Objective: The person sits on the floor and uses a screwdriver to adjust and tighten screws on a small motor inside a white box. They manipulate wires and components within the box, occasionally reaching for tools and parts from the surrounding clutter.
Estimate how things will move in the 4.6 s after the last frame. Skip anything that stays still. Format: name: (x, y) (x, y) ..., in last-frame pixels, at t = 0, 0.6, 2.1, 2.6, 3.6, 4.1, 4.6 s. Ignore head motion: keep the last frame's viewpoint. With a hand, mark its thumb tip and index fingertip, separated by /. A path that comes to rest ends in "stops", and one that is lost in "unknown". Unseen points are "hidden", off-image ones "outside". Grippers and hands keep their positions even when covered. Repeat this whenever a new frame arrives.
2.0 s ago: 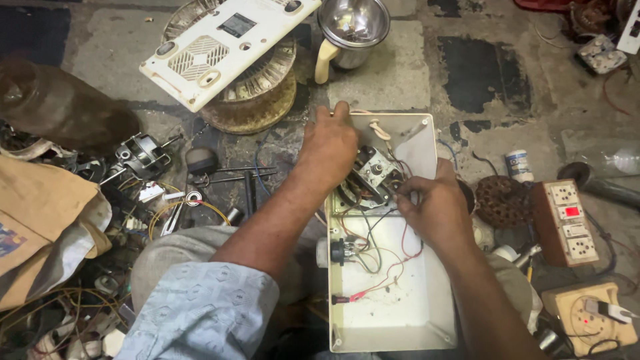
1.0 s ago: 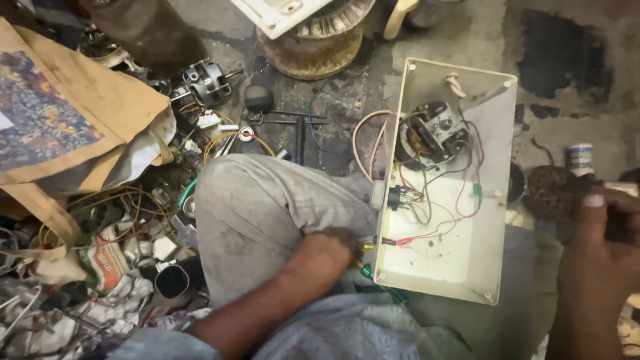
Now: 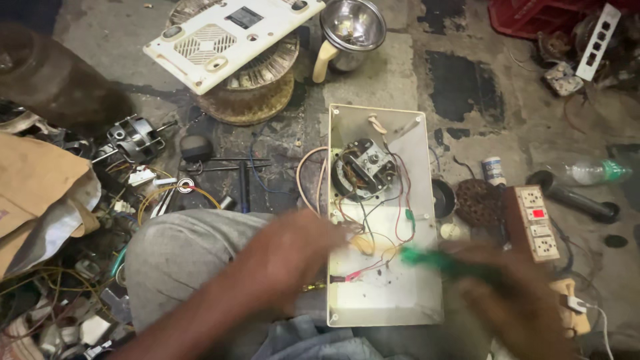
green-handled screwdriver: (410, 256) (439, 180) (427, 174) (426, 183) (412, 180) (406, 124) (395, 141)
left hand: (326, 253)/(348, 236) (366, 186)/(377, 144) (367, 162)/(376, 141) (363, 158)/(377, 139) (367, 160)/(383, 142) (326, 135)/(311, 122) (338, 148)/(327, 134)
right hand: (458, 289)/(451, 262) (456, 185)/(458, 170) (452, 177)/(458, 177) (440, 193)/(435, 181) (415, 184)/(435, 181) (423, 136)/(415, 126) (402, 150)/(405, 144)

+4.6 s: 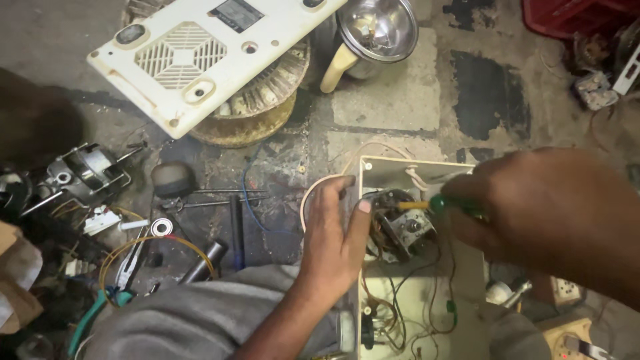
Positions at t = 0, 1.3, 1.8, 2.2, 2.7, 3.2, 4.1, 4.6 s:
white plastic mixer housing with motor: (420, 280) (414, 275) (412, 287) (414, 305) (419, 304) (418, 316) (419, 301) (408, 289)
green-handled screwdriver: (438, 204) (444, 210) (427, 203) (413, 197) (422, 199) (514, 233) (542, 327) (535, 328)
left hand: (364, 206)/(348, 182) (352, 208)/(344, 185) (359, 211)/(345, 185) (375, 203)/(356, 177) (380, 203)/(363, 177) (377, 203)/(360, 169) (403, 244)/(407, 236) (421, 249)/(429, 237)
right hand: (454, 228)/(452, 211) (457, 228)/(463, 227) (446, 247)/(471, 239) (434, 201)/(471, 200) (423, 200)/(467, 206) (517, 249)/(530, 248) (528, 327)/(522, 307) (522, 328)/(522, 309)

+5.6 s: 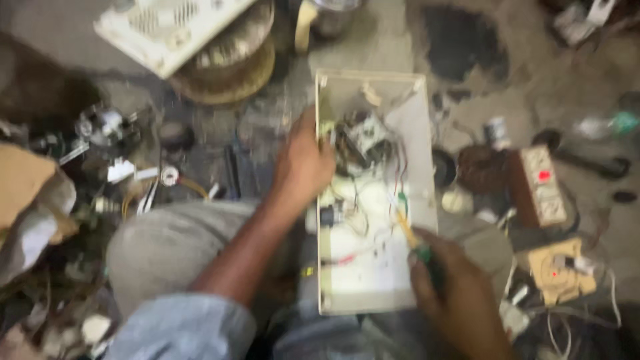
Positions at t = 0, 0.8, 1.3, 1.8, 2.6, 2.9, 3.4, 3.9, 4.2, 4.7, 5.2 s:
white plastic mixer housing with motor: (376, 190) (368, 186) (368, 186) (368, 186) (360, 187) (357, 186) (352, 185) (354, 185) (352, 185) (354, 185) (352, 190)
green-handled screwdriver: (418, 247) (392, 255) (334, 233) stops
small yellow tester screwdriver: (307, 271) hidden hidden (408, 260) (404, 164) (408, 163) (420, 160) (445, 183) (425, 179) (422, 178) (444, 148)
left hand: (325, 140)/(317, 104) (301, 285)/(306, 284) (300, 307)/(313, 290) (373, 273)/(363, 246) (323, 186)/(310, 147) (319, 175)/(314, 134) (312, 178)/(307, 138) (359, 172)/(336, 111) (382, 178)/(357, 103) (380, 178)/(361, 106) (378, 180)/(375, 111)
right hand: (415, 263)/(423, 233) (404, 274)/(405, 251) (410, 276)/(405, 260) (428, 262)/(420, 253) (407, 173)/(400, 158) (407, 174)/(403, 163) (418, 157)/(415, 149) (432, 180)/(442, 170) (413, 176)/(422, 167) (404, 171)/(409, 166) (424, 155)/(428, 156)

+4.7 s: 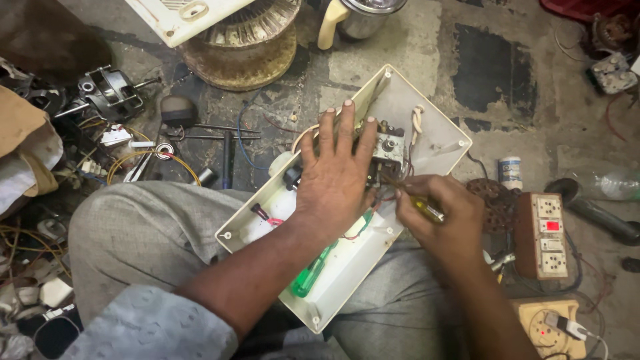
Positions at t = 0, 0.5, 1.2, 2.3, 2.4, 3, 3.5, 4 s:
small yellow tester screwdriver: (420, 204) (451, 177) (448, 195) (401, 183) (395, 183) hidden hidden hidden
left hand: (375, 195)/(368, 117) (372, 197)/(382, 124) (376, 193)/(382, 124) (338, 144)/(329, 120) (333, 143)/(323, 136) (328, 147)/(325, 142) (328, 143)/(324, 135) (335, 146)/(325, 136)
right hand: (400, 193)/(406, 189) (426, 180)/(430, 182) (424, 188)/(431, 189) (413, 203)/(402, 179) (412, 203)/(402, 182) (408, 205)/(403, 187) (409, 212)/(400, 193) (413, 204)/(406, 180)

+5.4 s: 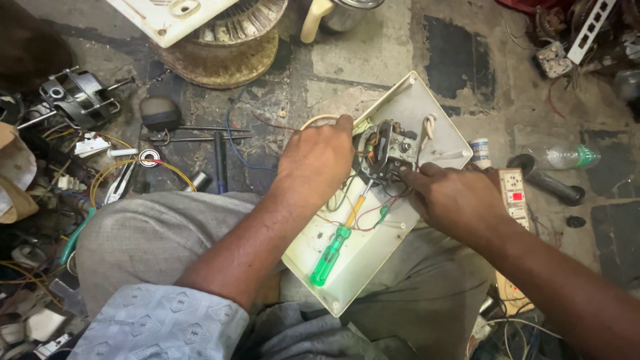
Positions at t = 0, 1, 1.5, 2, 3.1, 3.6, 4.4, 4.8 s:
white plastic mixer housing with motor: (366, 192) (365, 192) (365, 193) (368, 191) (371, 213) (377, 213) (384, 216) (383, 220)
small yellow tester screwdriver: hidden hidden hidden hidden (394, 199) (395, 189) (391, 186) (391, 194)
left hand: (342, 141)/(339, 134) (344, 143)/(338, 132) (342, 142)/(337, 134) (341, 138)/(341, 131) (324, 206)/(306, 171) (338, 209)/(315, 171) (343, 210)/(316, 172) (340, 216)/(319, 178)
right hand: (412, 196)/(408, 173) (411, 195)/(405, 174) (411, 192)/(407, 176) (414, 193)/(407, 181) (392, 198)/(395, 181) (388, 191)/(394, 186) (389, 197)/(394, 181) (392, 199)/(394, 195)

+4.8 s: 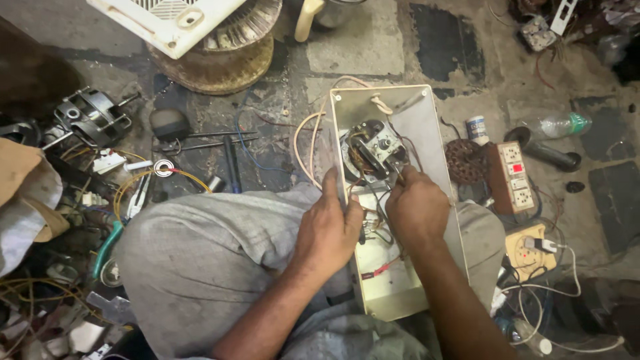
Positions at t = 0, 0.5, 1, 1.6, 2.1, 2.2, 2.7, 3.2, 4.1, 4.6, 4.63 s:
small yellow tester screwdriver: (400, 176) (406, 215) (413, 261) (404, 258) (417, 243) (416, 210) (400, 192) (403, 193) (392, 173) (400, 167) (401, 164)
left hand: (356, 200)/(331, 168) (352, 194)/(328, 163) (391, 230)/(392, 193) (382, 237)/(394, 219) (342, 176)/(343, 164) (315, 149)/(318, 134) (371, 96)/(362, 80) (360, 98)/(362, 88) (343, 100)/(355, 77) (332, 102)/(341, 85) (332, 102)/(341, 85)
right hand: (402, 181)/(402, 177) (413, 195)/(414, 187) (401, 210)/(399, 213) (397, 210)/(390, 223) (419, 215)/(402, 198) (412, 222)/(402, 197) (404, 205)/(404, 187) (404, 204)/(405, 186) (408, 206)/(403, 175) (424, 196)/(412, 167) (425, 191)/(412, 165)

